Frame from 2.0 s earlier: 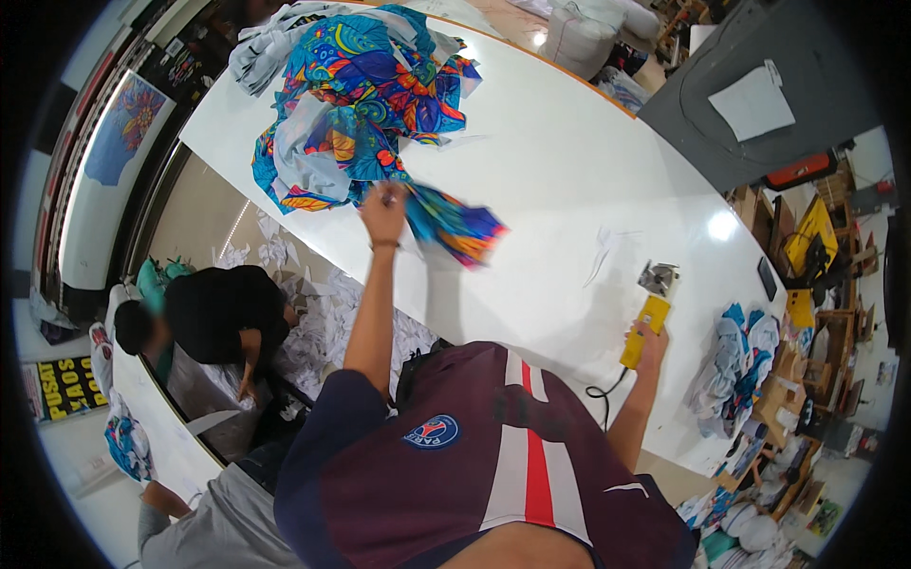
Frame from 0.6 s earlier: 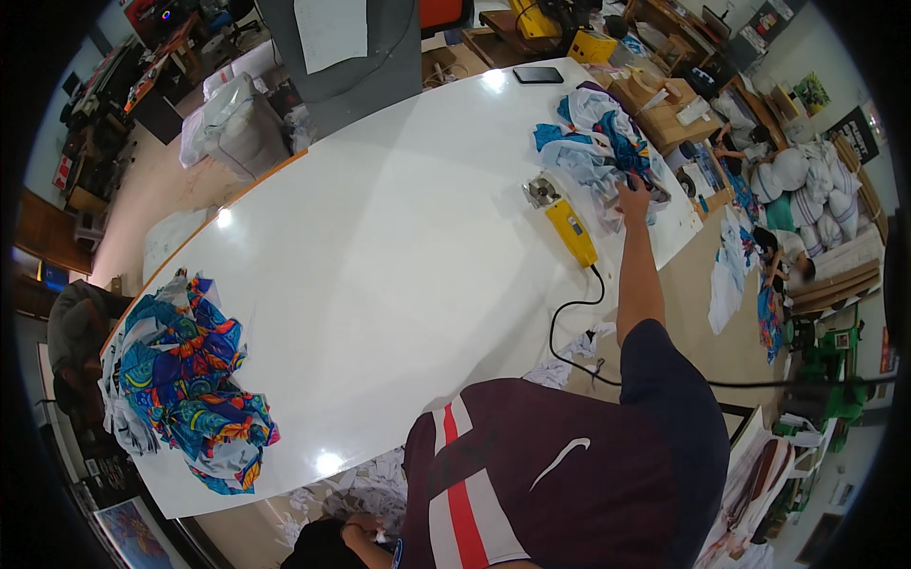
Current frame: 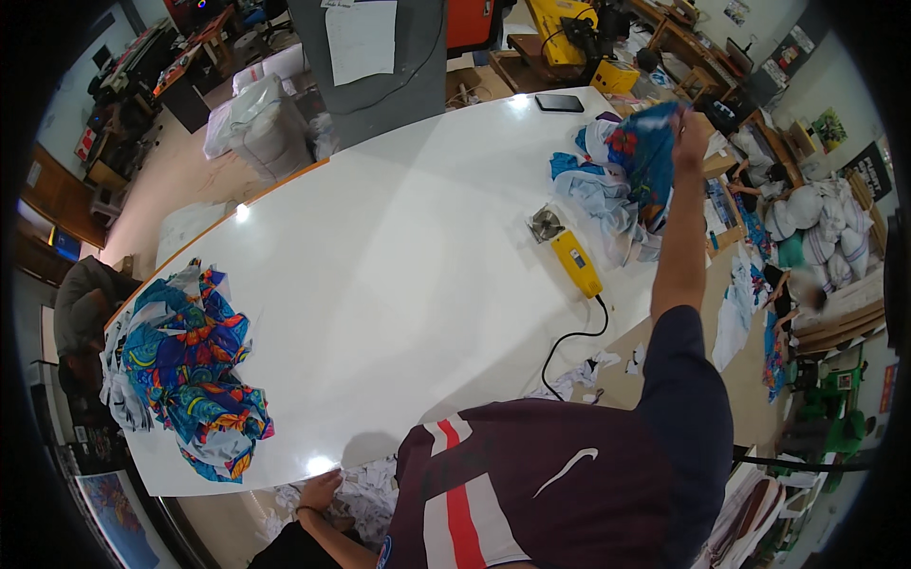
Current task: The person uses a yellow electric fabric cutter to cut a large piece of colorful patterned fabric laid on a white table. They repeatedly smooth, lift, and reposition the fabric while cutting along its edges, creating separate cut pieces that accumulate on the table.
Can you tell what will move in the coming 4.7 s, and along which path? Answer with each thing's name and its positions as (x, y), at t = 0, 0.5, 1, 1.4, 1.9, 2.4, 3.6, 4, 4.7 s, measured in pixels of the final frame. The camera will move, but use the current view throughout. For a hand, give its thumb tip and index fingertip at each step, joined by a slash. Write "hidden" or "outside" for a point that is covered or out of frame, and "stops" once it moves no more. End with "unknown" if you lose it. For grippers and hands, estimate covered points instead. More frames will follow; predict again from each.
large floral fabric sheet with white margins: (648, 154) (566, 174) (239, 303) (328, 376) (338, 386) (328, 394) (318, 276) (278, 217) (351, 289)
left hand: (340, 484)/(338, 474) (357, 352)/(347, 320) (435, 252)/(417, 232) (216, 414)/(217, 387) (272, 411)/(278, 393) (258, 384)/(260, 364) (57, 313)/(58, 298) unknown

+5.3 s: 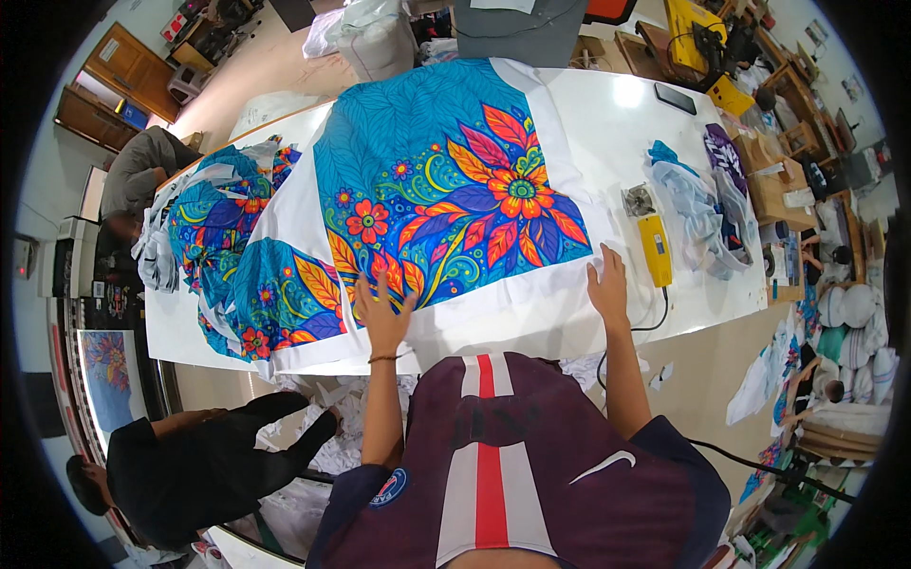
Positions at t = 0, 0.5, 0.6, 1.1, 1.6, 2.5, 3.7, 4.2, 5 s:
yellow electric fabric cutter: (652, 243) (652, 243) (652, 243) (652, 243) (652, 243) (646, 264) (608, 343) (607, 316) (588, 238)
large floral fabric sheet with white margins: (420, 220) (438, 205) (439, 205) (448, 209) (455, 207) (448, 220) (448, 233) (447, 231) (442, 227)
left hand: (414, 298)/(381, 272) (408, 330)/(365, 290) (405, 332)/(362, 292) (396, 348)/(350, 317) (389, 344)/(348, 326) (428, 303)/(399, 279) stops
right hand: (590, 266)/(602, 244) (599, 281)/(613, 259) (598, 282)/(611, 261) (598, 287)/(605, 273) (603, 282)/(609, 271) (641, 272)/(646, 261) (605, 359)/(623, 335) (603, 335)/(619, 314) (585, 258)/(601, 243)

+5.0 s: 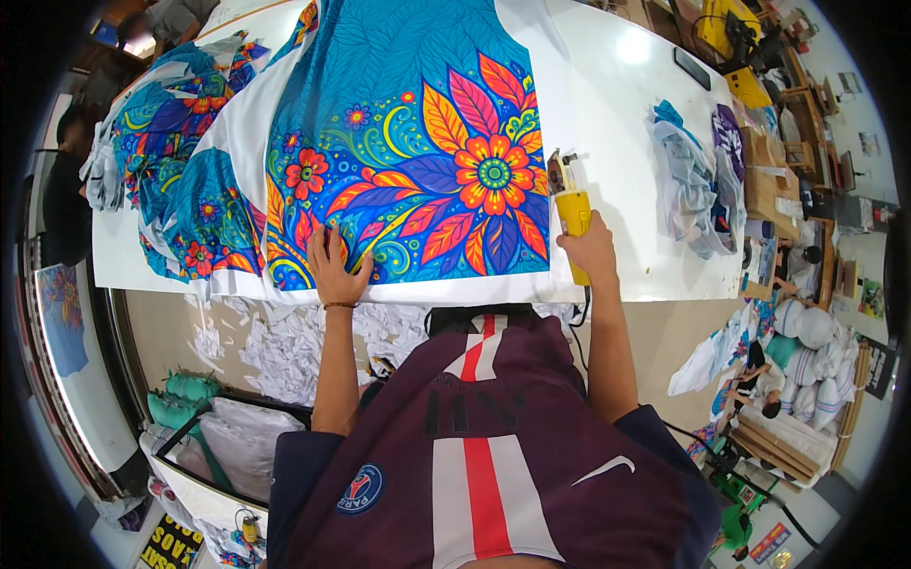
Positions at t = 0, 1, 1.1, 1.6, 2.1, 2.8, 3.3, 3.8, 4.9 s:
yellow electric fabric cutter: (571, 208) (560, 98) (557, 87) (551, 70) (580, 201) (585, 197) (587, 193) (581, 189) (555, 155)
large floral fabric sheet with white margins: (391, 164) (383, 149) (381, 148) (378, 140) (390, 159) (401, 168) (404, 172) (397, 176) (393, 171)
left hand: (368, 253)/(336, 227) (368, 259)/(336, 232) (368, 260)/(336, 233) (415, 215)/(375, 179) (411, 337)/(392, 287) (485, 293)/(501, 286) (433, 230)/(432, 220) (344, 237)/(333, 229) (355, 238)/(337, 230)
right hand: (561, 239)/(585, 223) (551, 120)/(573, 109) (549, 108)/(572, 98) (544, 91)/(561, 81) (572, 227)/(584, 213) (592, 231)/(606, 209) (596, 227)/(606, 194) (591, 220)/(602, 188) (550, 185)/(575, 168)

